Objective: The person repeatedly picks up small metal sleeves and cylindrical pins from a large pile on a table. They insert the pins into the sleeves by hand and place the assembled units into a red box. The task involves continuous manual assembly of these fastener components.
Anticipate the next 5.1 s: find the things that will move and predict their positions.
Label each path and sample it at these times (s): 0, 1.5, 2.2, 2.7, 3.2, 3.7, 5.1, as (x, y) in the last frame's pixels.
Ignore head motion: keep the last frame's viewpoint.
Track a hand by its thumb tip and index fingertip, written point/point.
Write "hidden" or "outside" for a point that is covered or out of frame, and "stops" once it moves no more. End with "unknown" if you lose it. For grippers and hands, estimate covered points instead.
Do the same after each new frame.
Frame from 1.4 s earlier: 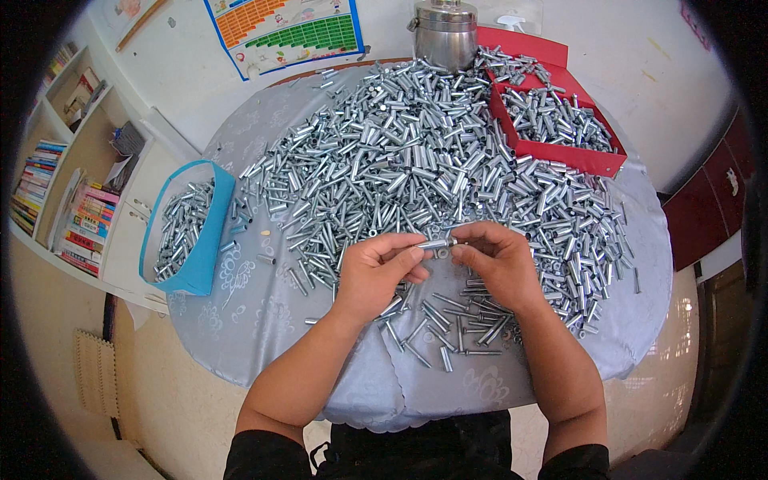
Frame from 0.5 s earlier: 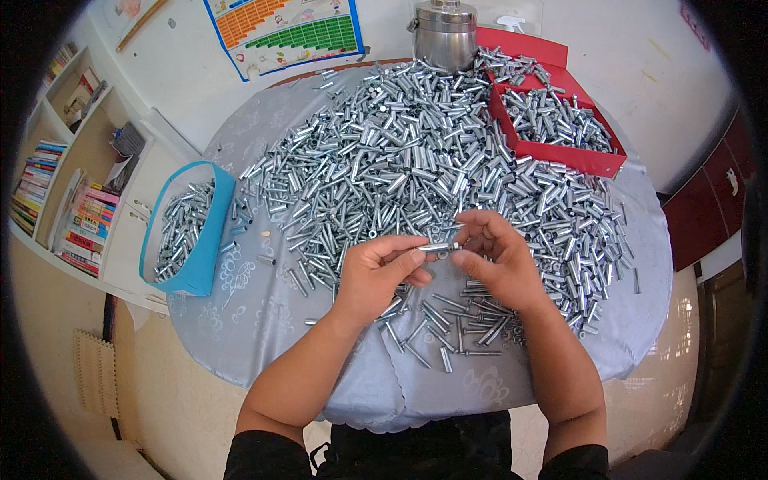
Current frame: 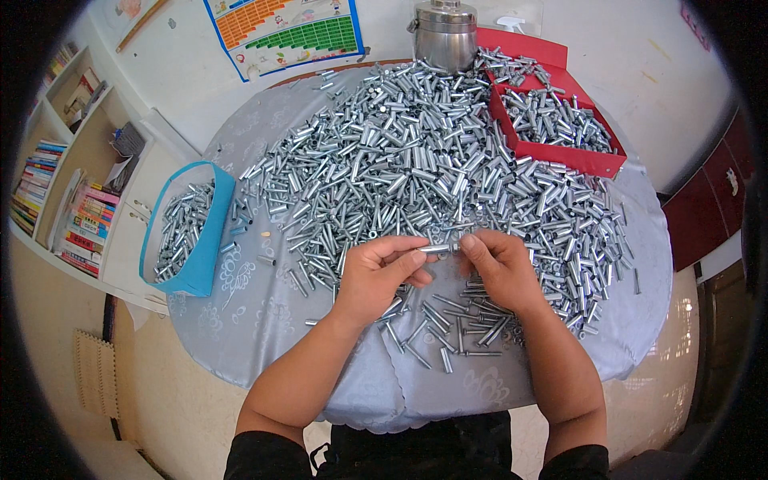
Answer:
silver sleeve anchor bolt: (437, 248) (438, 251) (379, 241) hidden hidden hidden hidden
left hand: (418, 254)/(426, 241) (421, 257)/(428, 243) (395, 239)/(399, 227) (378, 228)/(383, 219) (379, 238)/(373, 230) (385, 258)/(375, 255) (388, 231)/(392, 222)
right hand: (458, 257)/(457, 248) (456, 255)/(455, 249) (453, 279)/(453, 278) (532, 199)/(514, 196) (507, 211)/(496, 218) (504, 212)/(496, 218) (454, 250)/(460, 237)

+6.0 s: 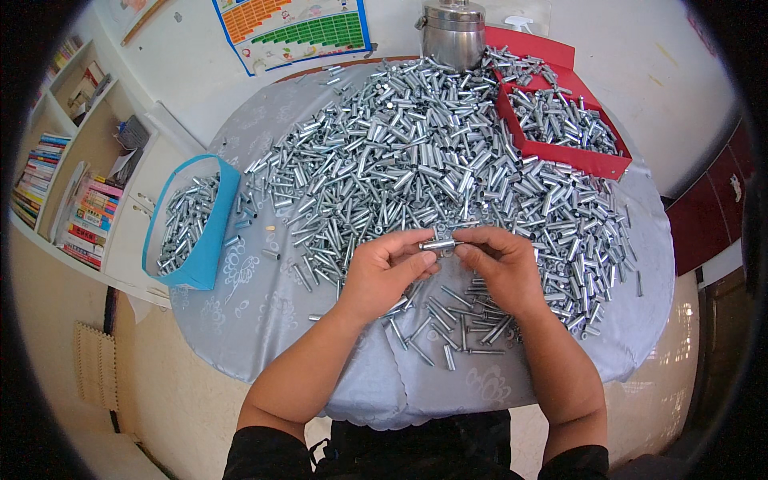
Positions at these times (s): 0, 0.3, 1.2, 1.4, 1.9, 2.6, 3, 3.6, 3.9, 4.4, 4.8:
silver threaded pin: (425, 246) (435, 234) hidden hidden hidden hidden hidden hidden hidden hidden hidden
silver metal sleeve: (438, 245) (422, 237) (435, 240) (436, 244) (438, 245) (417, 226) (419, 227) (422, 230) (423, 231) (437, 243) (439, 245)
left hand: (428, 255)/(432, 238) (415, 244)/(421, 230) (419, 247)/(426, 235) (421, 248)/(427, 237) (422, 250)/(430, 239) (404, 234)/(412, 221) unknown
right hand: (460, 252)/(457, 238) (466, 248)/(464, 237) (459, 249)/(461, 241) (458, 249)/(460, 239) (455, 254)/(457, 239) (461, 261)/(453, 251) (461, 263)/(452, 255) (453, 266)/(449, 260) (456, 263)/(452, 255) (461, 249)/(463, 240) (457, 257)/(456, 244)

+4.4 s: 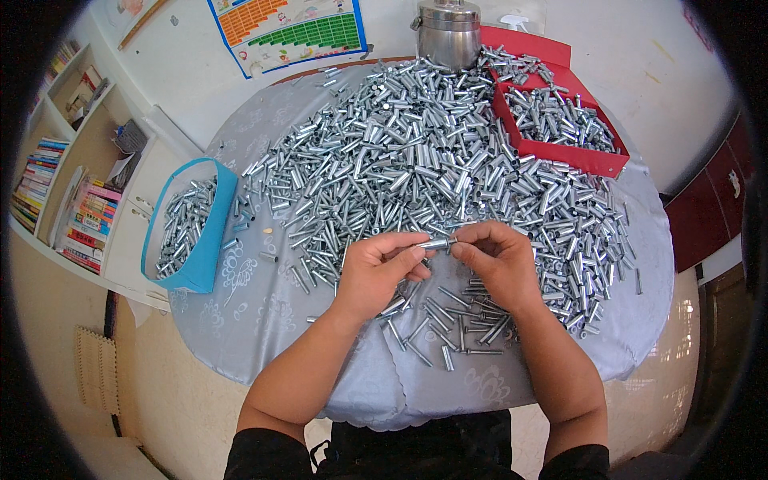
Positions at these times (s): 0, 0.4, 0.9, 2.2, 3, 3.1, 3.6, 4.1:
silver metal sleeve: (433, 244) (436, 246) (434, 245) (417, 229) (434, 243) (435, 245) (439, 249) (435, 244)
left hand: (418, 250)/(426, 237) (417, 252)/(428, 239) (417, 250)/(427, 237) (403, 238)/(408, 225) (418, 251)/(426, 237) (419, 252)/(427, 238) (423, 257)/(432, 244) (419, 251)/(427, 238)
right hand: (457, 250)/(459, 240) (454, 258)/(452, 245) (458, 249)/(451, 237) (458, 264)/(449, 252) (457, 252)/(459, 236) (455, 253)/(458, 236) (466, 236)/(466, 250) (459, 239)/(459, 243)

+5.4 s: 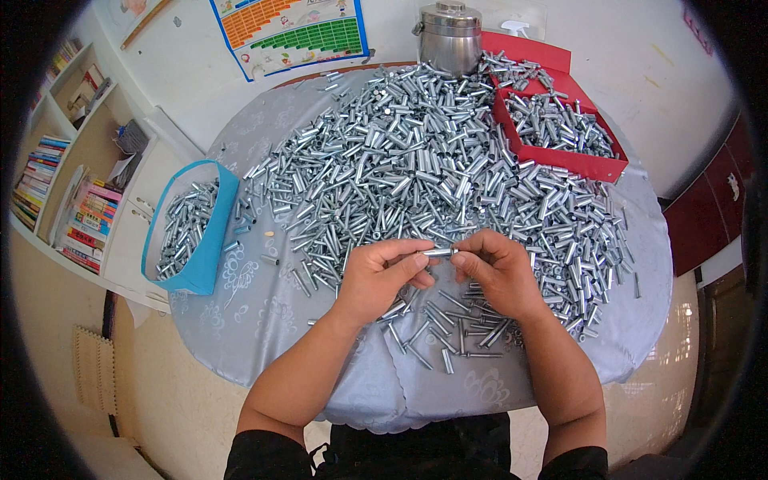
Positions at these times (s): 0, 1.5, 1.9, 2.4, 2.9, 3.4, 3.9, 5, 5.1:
silver threaded pin: hidden hidden hidden hidden (400, 238) (415, 242) (414, 239) (427, 252) (426, 251)
silver metal sleeve: hidden hidden hidden hidden hidden (491, 213) (467, 231) (443, 247) (441, 249)
left hand: (420, 258)/(429, 244) (387, 231)/(390, 218) (388, 235)/(387, 224) (398, 262)/(397, 247) (400, 247)/(402, 231) (408, 245)/(411, 233) (406, 243)/(409, 229) (431, 261)/(436, 241) (431, 261)/(437, 241)
right hand: (457, 260)/(456, 256) (540, 203)/(519, 202) (530, 208)/(512, 214) (536, 206)/(521, 211) (513, 215)/(511, 208) (497, 221)/(501, 202) (479, 233)/(475, 225) (461, 254)/(461, 243) (461, 255)/(461, 246)

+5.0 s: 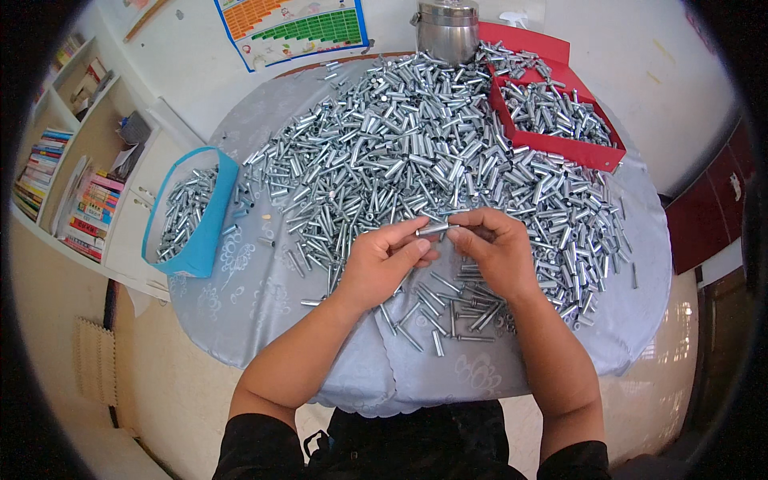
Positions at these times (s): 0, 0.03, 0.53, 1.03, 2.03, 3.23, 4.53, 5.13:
silver metal sleeve: (434, 228) (432, 230) (407, 211) (409, 214) (422, 220) (404, 207) (414, 215) (426, 226)
left hand: (423, 242)/(428, 222) (423, 242)/(429, 223) (397, 220)/(402, 210) (398, 222)/(403, 210) (408, 231)/(414, 215) (391, 217)/(399, 205) (398, 224)/(407, 211) (409, 232)/(418, 219)
right hand: (452, 235)/(452, 225) (452, 236)/(452, 227) (464, 233)/(457, 218) (454, 243)/(442, 231) (455, 232)/(458, 226) (466, 224)/(464, 214) (452, 234)/(452, 233) (452, 231)/(453, 223)

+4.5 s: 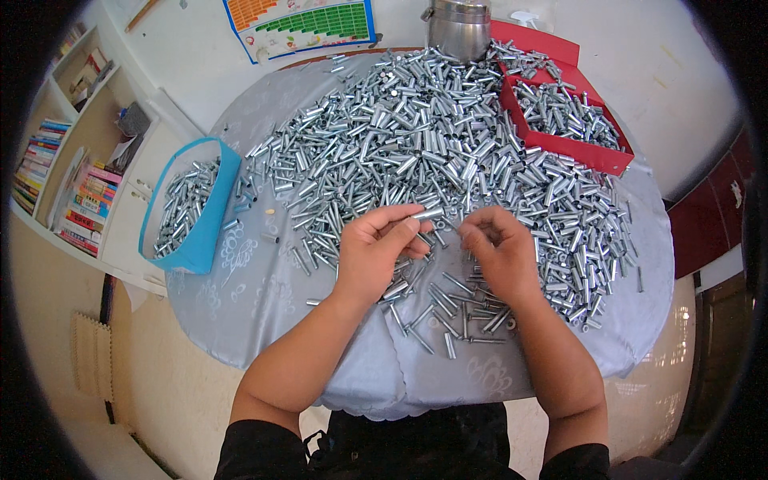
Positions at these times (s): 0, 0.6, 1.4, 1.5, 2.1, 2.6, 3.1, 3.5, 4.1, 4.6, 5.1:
silver metal sleeve: (428, 214) (440, 225) (426, 212) (426, 211) (435, 220) (446, 232) stops
small hex nut: hidden hidden hidden hidden (469, 217) (469, 232) (468, 229) (465, 228) stops
left hand: (412, 222)/(420, 209) (423, 231)/(431, 218) (409, 221)/(417, 207) (410, 220)/(418, 207) (419, 227)/(427, 214) (428, 238)/(438, 224) (426, 235)/(436, 222) (426, 234)/(437, 220) (425, 233)/(436, 221) (424, 234)/(435, 221) (426, 240)/(436, 225)
right hand: (466, 234)/(466, 233) (466, 231)/(467, 223) (462, 246)/(451, 230) (466, 251)/(457, 237) (473, 226)/(471, 214) (471, 231)/(469, 232) (472, 234)/(468, 230) (470, 232)/(466, 226) (471, 227)/(466, 235) (464, 238)/(463, 231) (466, 232)/(461, 235)

